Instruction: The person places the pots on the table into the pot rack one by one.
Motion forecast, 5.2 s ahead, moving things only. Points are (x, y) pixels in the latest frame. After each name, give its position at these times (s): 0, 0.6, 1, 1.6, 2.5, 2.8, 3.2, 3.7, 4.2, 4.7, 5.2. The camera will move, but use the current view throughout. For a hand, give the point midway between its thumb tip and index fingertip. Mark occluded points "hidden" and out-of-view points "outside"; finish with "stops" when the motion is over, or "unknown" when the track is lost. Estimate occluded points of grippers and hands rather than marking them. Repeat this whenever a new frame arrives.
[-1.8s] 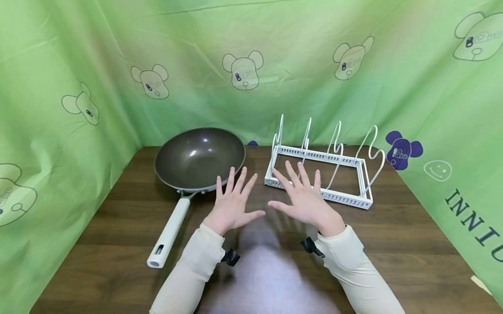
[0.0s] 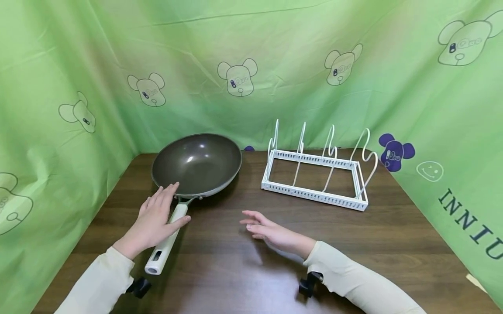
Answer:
white pan with dark interior: (196, 167) (196, 167) (196, 167) (196, 167) (197, 168) (197, 167) (198, 166) (200, 164) (202, 164) (204, 164) (204, 156)
left hand: (196, 200) (189, 204) (192, 210) (199, 209) (199, 207) (201, 206) (209, 199) (222, 191) (230, 190) (231, 198) (233, 196)
right hand: (258, 220) (242, 237) (227, 246) (195, 251) (185, 250) (191, 247) (205, 233) (215, 220) (222, 216) (222, 235) (225, 235)

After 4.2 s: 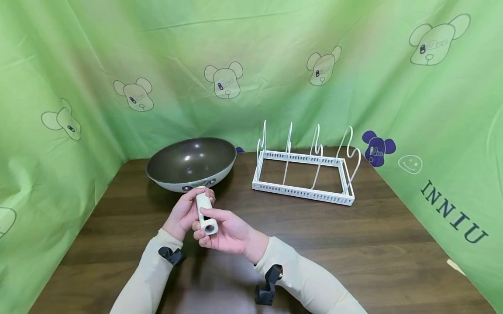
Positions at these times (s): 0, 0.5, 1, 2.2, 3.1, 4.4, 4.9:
white pan with dark interior: (192, 166) (194, 165) (193, 157) (180, 125) (184, 106) (171, 91) (172, 91)
left hand: (220, 190) (221, 198) (224, 196) (224, 183) (233, 180) (239, 171) (240, 177)
right hand: (213, 215) (213, 234) (216, 233) (223, 235) (227, 226) (251, 212) (260, 211)

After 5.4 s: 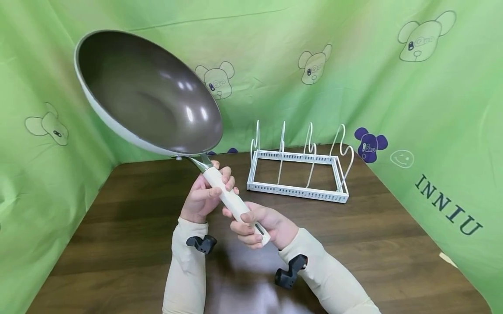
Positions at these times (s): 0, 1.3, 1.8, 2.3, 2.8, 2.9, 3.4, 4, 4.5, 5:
white pan with dark interior: (149, 96) (194, 87) (207, 87) (217, 87) (236, 93) (240, 94) (250, 97) (269, 106) (280, 116) (281, 128)
left hand: (233, 181) (257, 185) (264, 189) (273, 192) (285, 197) (286, 197) (295, 199) (303, 200) (306, 202) (306, 204)
right hand: (250, 217) (262, 229) (269, 232) (277, 236) (287, 240) (288, 241) (297, 244) (305, 245) (308, 244) (309, 243)

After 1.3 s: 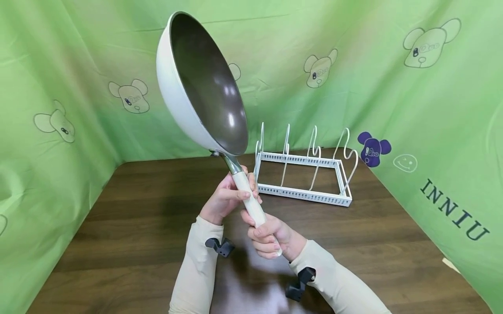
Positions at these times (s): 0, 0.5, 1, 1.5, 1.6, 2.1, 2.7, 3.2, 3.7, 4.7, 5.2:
white pan with dark interior: (202, 88) (215, 88) (225, 88) (244, 95) (247, 96) (257, 99) (276, 109) (286, 119) (287, 130) (281, 135) (282, 135)
left hand: (263, 186) (270, 191) (279, 194) (289, 199) (291, 199) (300, 201) (308, 202) (310, 204) (310, 206) (306, 208) (305, 206)
right hand: (268, 230) (274, 233) (282, 237) (292, 242) (293, 242) (302, 246) (310, 247) (312, 246) (314, 245) (309, 245) (303, 237)

